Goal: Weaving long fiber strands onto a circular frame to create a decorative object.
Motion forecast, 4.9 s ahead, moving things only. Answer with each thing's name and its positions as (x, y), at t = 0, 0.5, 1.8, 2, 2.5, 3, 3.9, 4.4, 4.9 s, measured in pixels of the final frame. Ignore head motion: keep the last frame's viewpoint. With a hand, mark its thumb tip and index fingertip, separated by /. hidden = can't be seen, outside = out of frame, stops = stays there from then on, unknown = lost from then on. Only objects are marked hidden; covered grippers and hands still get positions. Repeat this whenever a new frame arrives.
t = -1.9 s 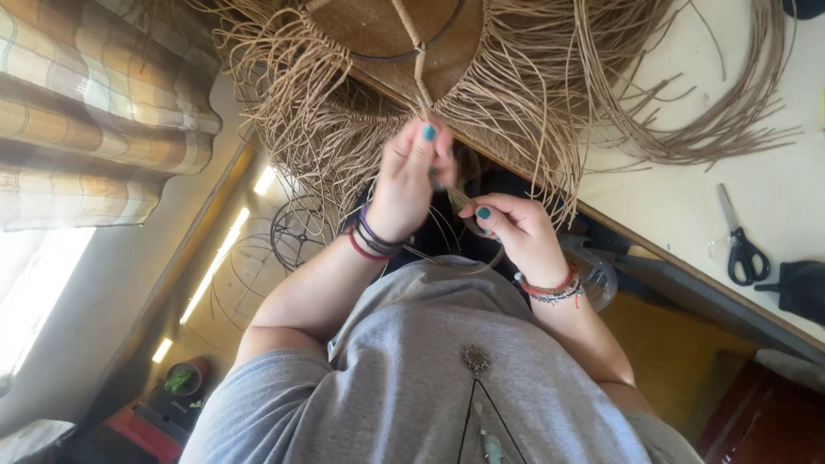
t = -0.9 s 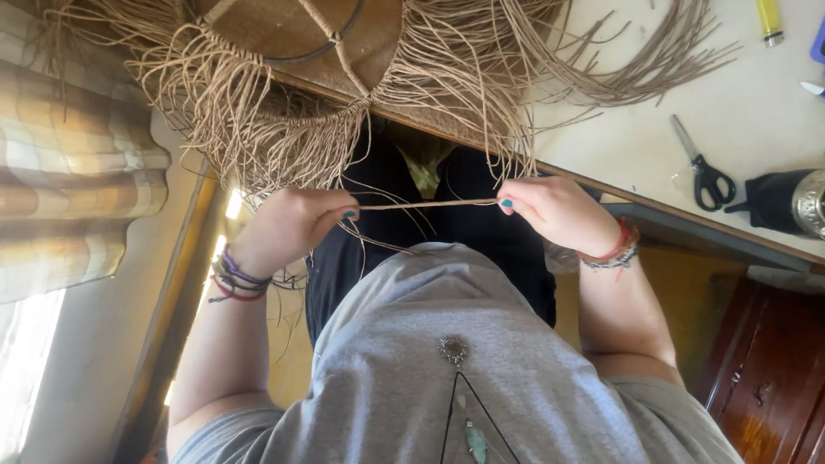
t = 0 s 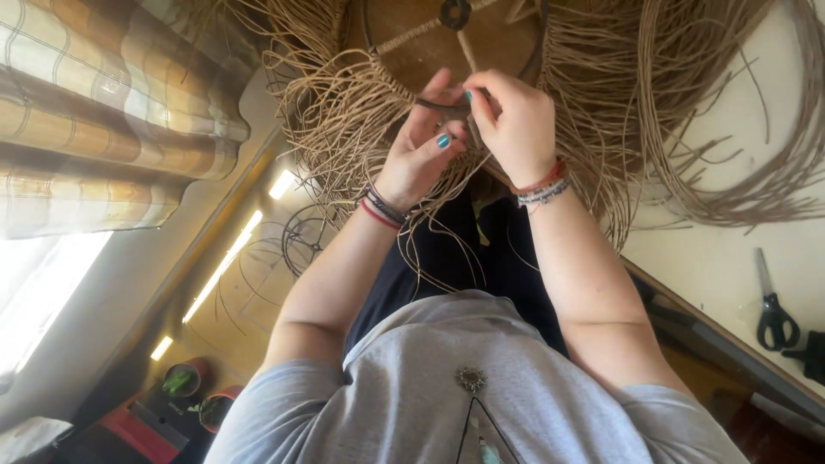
long tan fiber strand: (454, 119) (467, 142) (454, 129) (457, 126) (434, 187) (435, 158) (425, 146) (410, 147) hidden
left hand: (450, 141)/(446, 76) (468, 212)/(481, 197) (409, 178)/(457, 176) (387, 136)/(419, 178) (396, 231)/(420, 198) (373, 86)/(374, 132) outside/(339, 34) (304, 181)/(319, 210) (312, 185)/(331, 211)
right hand: (473, 94)/(468, 87) (478, 175)/(460, 161) (458, 165)/(446, 163) (453, 166)/(444, 169) (450, 166)/(436, 162) (447, 166)/(448, 160) (436, 190)/(443, 190) (441, 199)/(444, 186) (417, 135)/(410, 109)

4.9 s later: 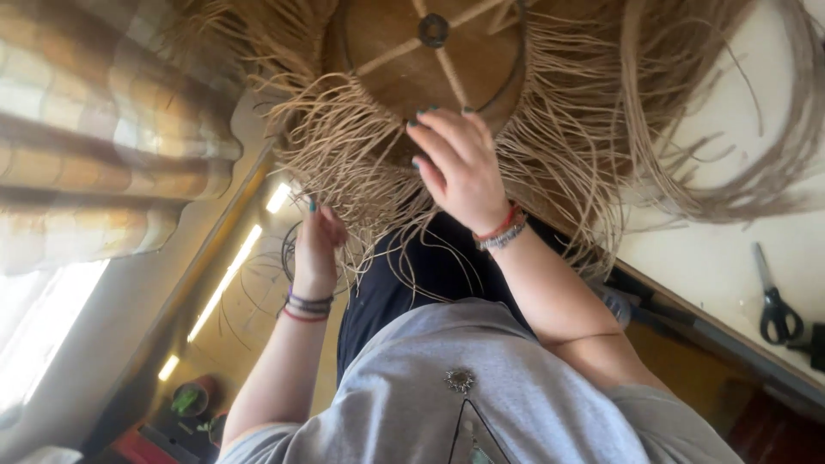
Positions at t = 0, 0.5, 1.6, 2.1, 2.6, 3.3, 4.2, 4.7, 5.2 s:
long tan fiber strand: hidden hidden (517, 292) (494, 285) (535, 306) (495, 304) (503, 281) (526, 271) (529, 287)
left hand: (311, 206)/(331, 230) (483, 264)/(483, 269) (462, 272)/(468, 272) (483, 220)/(510, 205) (500, 309)/(514, 300) (329, 196)/(363, 185) (496, 244)/(526, 272) (357, 157)/(381, 169) (384, 154)/(404, 162)
right hand: (413, 153)/(405, 128) (641, 181)/(650, 181) (596, 248)/(564, 241) (493, 306)/(485, 324) (565, 248)/(526, 228) (551, 280)/(531, 267) (521, 296)/(501, 294) (615, 314)/(594, 304) (623, 374)/(610, 366)

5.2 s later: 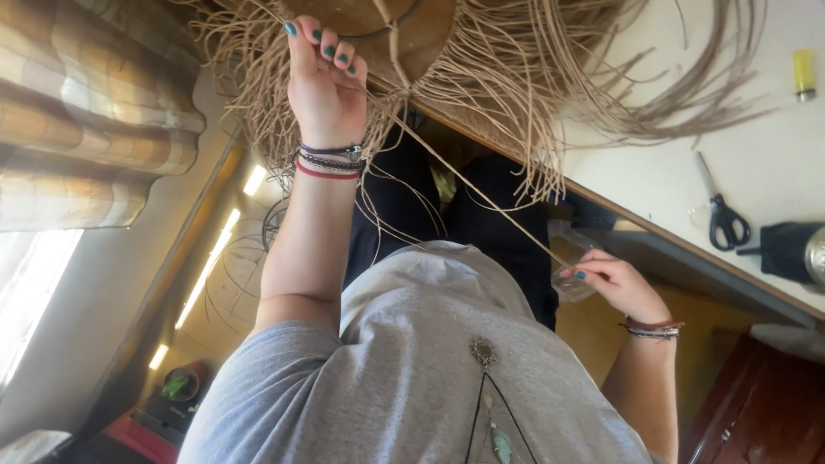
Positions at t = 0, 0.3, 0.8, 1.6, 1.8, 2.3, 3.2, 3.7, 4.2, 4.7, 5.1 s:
long tan fiber strand: (467, 183) (473, 173) (431, 214) (398, 61) (376, 57) (377, 62) (347, 64) (347, 55) (336, 63) (326, 60) hidden
left hand: (286, 31)/(311, 42) (292, 31)/(317, 42) (374, 142)/(405, 112) (353, 101)/(382, 104) (399, 140)/(422, 125) (368, 29)/(377, 12) outside/(260, 12) outside (264, 57)/(317, 54) (245, 95)/(267, 118) (236, 110)/(254, 117)
right hand: (577, 276)/(565, 272) (590, 266)/(585, 272) (536, 183)/(513, 186) (414, 84)/(400, 78) (396, 93)/(375, 81) (384, 79)/(376, 76) (368, 87)/(375, 89) (378, 115)/(387, 120) (347, 153)/(338, 145) (337, 130)/(329, 126) (315, 34)/(327, 27)

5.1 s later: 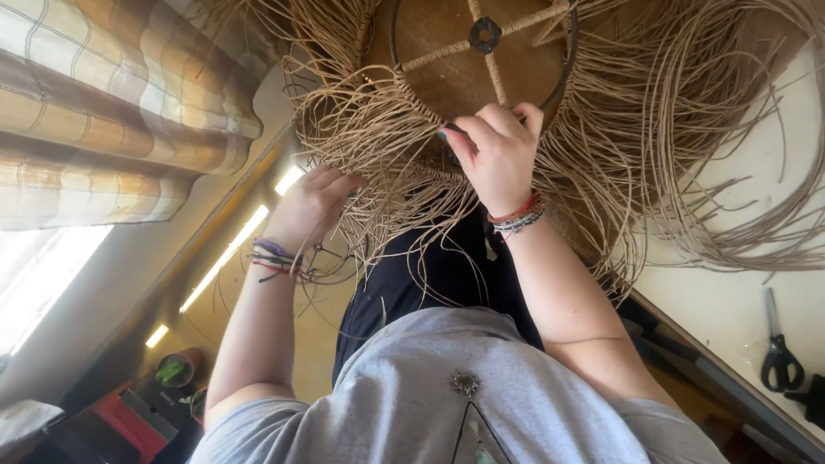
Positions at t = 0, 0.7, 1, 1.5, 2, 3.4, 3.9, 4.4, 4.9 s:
long tan fiber strand: hidden hidden hidden (626, 277) (594, 306) (574, 318) (595, 305) (583, 307) (536, 269)
left hand: (346, 184)/(357, 188) (555, 258)/(583, 261) (591, 282)/(616, 289) (620, 201)/(649, 187) (502, 218)/(514, 231) (556, 275)/(555, 275) (565, 286)/(561, 285) (574, 315)/(574, 313) (496, 212)/(510, 208)
right hand: (441, 130)/(455, 126) (692, 227)/(694, 214) (684, 212)/(696, 207) (647, 290)/(638, 283) (742, 308)/(730, 297) (595, 275)/(570, 265) (660, 320)/(636, 306) (599, 305)/(571, 297) (579, 321)/(558, 312)

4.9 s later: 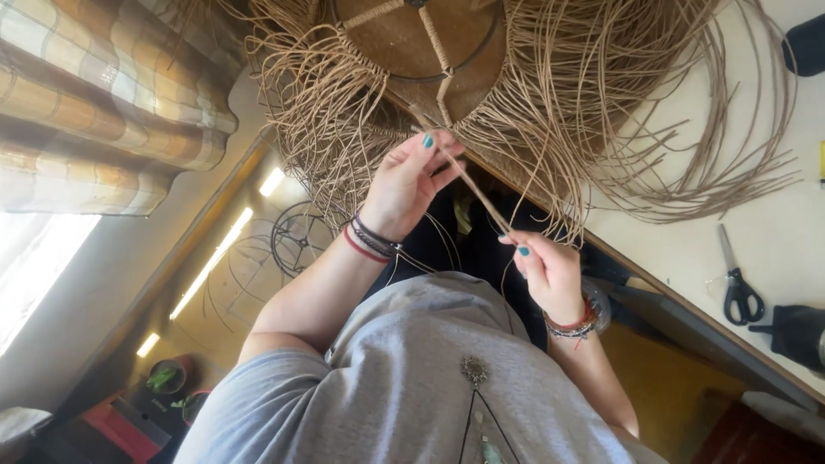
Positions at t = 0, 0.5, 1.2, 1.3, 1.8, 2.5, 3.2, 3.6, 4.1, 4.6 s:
long tan fiber strand: (477, 193) (484, 200) (482, 208) (481, 214) (491, 196) (507, 200) (522, 184) (526, 192) (426, 134) (414, 74)
left hand: (430, 138)/(445, 135) (421, 138)/(445, 125) (420, 139)/(449, 135) (410, 138)/(434, 136) (367, 79)/(382, 85) (336, 13)/(347, 17) (391, 22)/(404, 26) (371, 83)/(392, 30) (417, 140)/(418, 94) (428, 80)/(426, 61)
right hand: (524, 241)/(505, 238) (529, 242)/(507, 237) (522, 236)/(502, 236) (514, 238)/(494, 236) (566, 249)/(554, 234) (631, 337)/(613, 326) (640, 330)/(634, 332) (638, 281)/(633, 266) (472, 96)/(454, 94) (445, 48)/(435, 48)

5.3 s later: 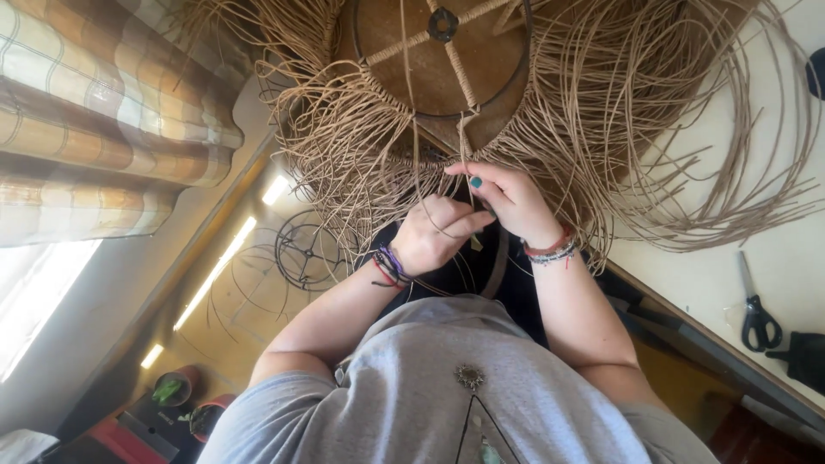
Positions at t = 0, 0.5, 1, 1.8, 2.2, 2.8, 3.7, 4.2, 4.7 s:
long tan fiber strand: (464, 155) (463, 149) (460, 146) (456, 177) (444, 187) (445, 167) (448, 141) (438, 140) (432, 158)
left hand: (476, 225)/(490, 215) (475, 114)/(485, 107) (464, 200)/(460, 174) (424, 204)/(435, 189) (404, 197)/(406, 177) (435, 161)/(436, 161) (341, 26)/(364, 87) outside/(341, 24) (350, 113)/(416, 123)
right hand: (476, 178)/(456, 166) (481, 155)/(471, 144) (477, 162)/(465, 175) (477, 165)/(461, 171) (462, 161)/(446, 166) (464, 159)/(450, 168) (462, 167)/(466, 169) (457, 198)/(464, 199) (437, 205)/(429, 202)

